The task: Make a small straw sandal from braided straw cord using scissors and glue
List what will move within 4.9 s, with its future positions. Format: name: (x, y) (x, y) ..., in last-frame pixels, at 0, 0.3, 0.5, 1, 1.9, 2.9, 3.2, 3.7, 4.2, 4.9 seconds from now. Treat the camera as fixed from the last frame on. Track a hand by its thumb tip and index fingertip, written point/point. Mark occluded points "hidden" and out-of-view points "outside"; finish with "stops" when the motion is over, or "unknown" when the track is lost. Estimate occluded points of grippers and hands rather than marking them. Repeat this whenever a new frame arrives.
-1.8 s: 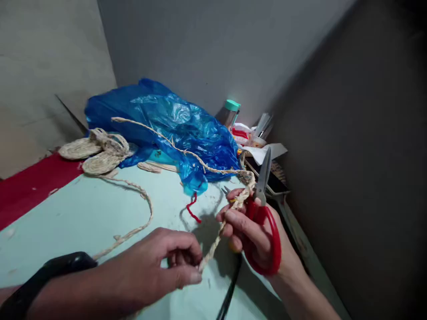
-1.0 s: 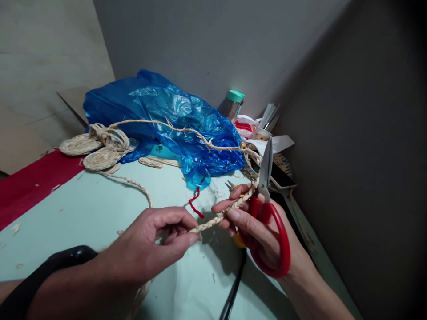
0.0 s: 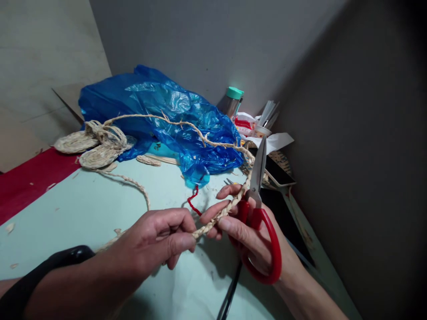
red-handled scissors: (254, 200) (267, 191) (273, 194) (258, 202) (223, 216) (224, 220) (226, 219) (223, 220) (244, 202) (239, 201)
long braided straw cord: (225, 211) (223, 215) (225, 216) (215, 204) (204, 179) (203, 185) (202, 185) (201, 187) (193, 188) (189, 194)
left hand: (200, 238)/(189, 253) (199, 238)/(182, 255) (206, 239)/(208, 236) (196, 222)/(196, 226) (191, 213)/(195, 222) (188, 210)/(201, 208) (192, 216)/(202, 222) (194, 213)/(200, 226) (187, 201)/(196, 190) (188, 198)/(195, 209)
right hand: (221, 216)/(223, 199) (229, 200)/(237, 192) (230, 201)/(235, 191) (230, 202)/(237, 190) (239, 227)/(225, 201) (226, 223)/(224, 196) (239, 224)/(227, 198) (239, 221)/(231, 227) (245, 210)/(236, 195) (236, 212)/(232, 206)

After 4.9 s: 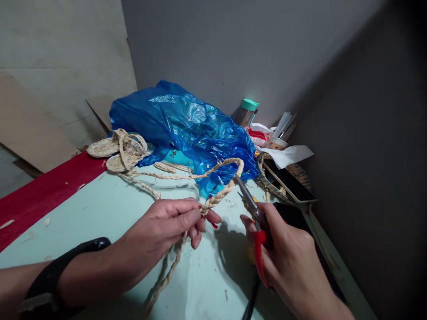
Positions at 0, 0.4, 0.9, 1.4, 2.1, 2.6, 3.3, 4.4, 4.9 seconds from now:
red-handled scissors: (257, 216) (253, 220) (242, 229) (240, 236) (244, 241) (244, 241) (275, 230) (243, 243) (238, 240)
long braided straw cord: (208, 204) (206, 210) (209, 221) (205, 221) (207, 229) (209, 228) (212, 226) (205, 209) (211, 207)
left hand: (207, 209)/(214, 221) (205, 209)/(206, 215) (215, 227)/(218, 223) (210, 220)/(215, 213) (214, 227)/(213, 219) (209, 230)/(208, 225) (209, 230)/(213, 223) (211, 220)/(206, 212) (212, 229)/(211, 219)
right hand: (253, 227)/(249, 221) (234, 232)/(243, 221) (223, 246)/(235, 232) (243, 238)/(236, 209) (255, 232)/(243, 216) (255, 231)/(245, 223) (246, 215)/(246, 220) (249, 252)/(234, 219) (254, 237)/(242, 209)

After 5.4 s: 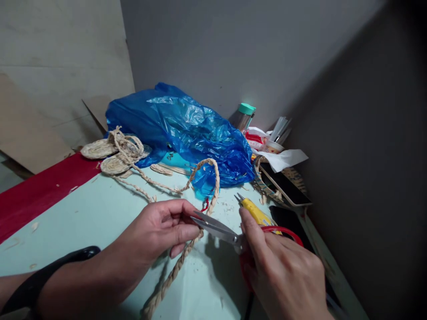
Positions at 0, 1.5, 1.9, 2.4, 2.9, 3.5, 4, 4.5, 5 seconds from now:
red-handled scissors: (239, 242) (246, 230) (243, 232) (256, 225) (284, 228) (273, 217) (274, 231) (243, 245) (238, 239)
long braided straw cord: (208, 212) (203, 211) (203, 230) (201, 214) (198, 209) (207, 230) (227, 233) (204, 216) (213, 241)
left hand: (206, 227)/(205, 225) (205, 219)/(206, 204) (207, 233)/(209, 214) (203, 223)/(205, 229) (199, 209)/(210, 213) (210, 232)/(208, 250) (225, 250)/(225, 247) (206, 220)/(212, 207) (218, 242)/(225, 250)
right hand: (259, 238)/(243, 212) (256, 239)/(242, 209) (260, 236)/(247, 208) (245, 227)/(244, 218) (248, 233)/(255, 214) (238, 231)/(243, 213) (226, 241)/(243, 215) (238, 251)/(238, 220) (230, 246)/(233, 217)

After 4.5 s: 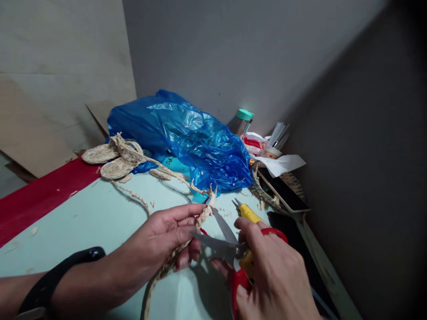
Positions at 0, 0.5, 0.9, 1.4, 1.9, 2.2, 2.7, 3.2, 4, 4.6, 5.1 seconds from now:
red-handled scissors: (239, 251) (233, 245) (233, 244) (248, 226) (296, 190) (326, 170) (329, 178) (273, 209) (279, 207) (359, 194) (351, 200)
long braided straw cord: (200, 221) (207, 247) (209, 247) (217, 257) (232, 217) (272, 182) (269, 157) (267, 172) (269, 173) (282, 200) (287, 218)
left hand: (202, 225)/(209, 213) (212, 248)/(219, 256) (212, 258)/(230, 249) (206, 265)/(223, 263) (241, 231)/(242, 231) (278, 203)/(269, 201) (275, 165)/(264, 167) (265, 189)/(265, 187) (255, 190)/(259, 181) (288, 206)/(283, 205) (283, 216)/(283, 231)
right hand: (234, 258)/(234, 225) (226, 252)/(229, 223) (242, 251)/(227, 235) (218, 227)/(228, 221) (264, 186)/(265, 186) (302, 160)/(285, 169) (301, 185)/(312, 178) (272, 219)/(276, 187) (293, 214)/(282, 188) (320, 185)/(296, 188) (309, 191)/(298, 189)

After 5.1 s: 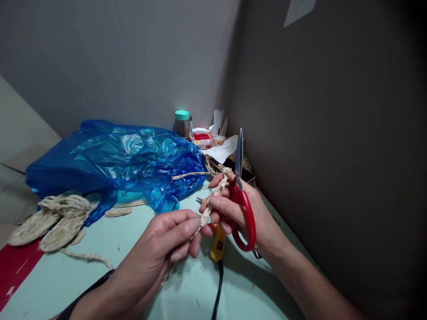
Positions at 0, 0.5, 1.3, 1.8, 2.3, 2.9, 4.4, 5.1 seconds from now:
red-handled scissors: (238, 184) (243, 181) (237, 186) (231, 193) (217, 206) (221, 197) (217, 207) (221, 201)
long braided straw cord: (204, 218) (204, 218) (206, 213) (189, 196) (187, 196) (184, 200) (183, 205) (182, 199)
left hand: (203, 217)/(208, 228) (199, 210)/(207, 219) (206, 213)/(207, 224) (193, 202)/(191, 204) (187, 205)/(191, 206) (181, 201)/(186, 191) (186, 199)/(191, 213) (183, 198)/(191, 206)
right hand: (207, 193)/(212, 187) (214, 187)/(217, 183) (210, 199)/(213, 187) (210, 203)/(217, 196) (224, 212)/(214, 189) (219, 209)/(214, 202) (227, 223)/(215, 209) (225, 208)/(217, 201)

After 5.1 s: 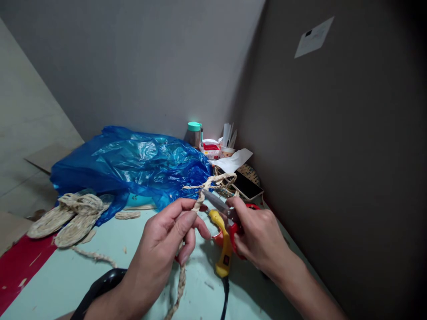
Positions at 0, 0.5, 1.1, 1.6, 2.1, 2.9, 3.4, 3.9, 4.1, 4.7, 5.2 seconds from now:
red-handled scissors: (231, 213) (228, 218) (228, 214) (261, 197) (263, 196) (252, 200) (278, 214) (235, 225) stops
long braided straw cord: (196, 207) (197, 210) (196, 209) (207, 215) (215, 226) (218, 232) (200, 212) (195, 216) (194, 218) (196, 214) (193, 213)
left hand: (198, 207)/(204, 215) (199, 216)/(205, 207) (199, 214)/(202, 209) (205, 218)/(211, 216) (216, 230)/(221, 232) (216, 233)/(220, 251) (201, 216)/(206, 222) (198, 216)/(208, 217) (199, 216)/(208, 219) (193, 219)/(203, 216) (190, 218)/(200, 209)
right hand: (235, 220)/(227, 212) (226, 225)/(224, 210) (242, 223)/(232, 218) (240, 194)/(235, 192) (239, 199)/(241, 201) (224, 208)/(235, 200) (243, 218)/(255, 205) (244, 237)/(236, 229) (249, 232)/(236, 225) (251, 234)/(236, 225) (248, 227)/(235, 223)

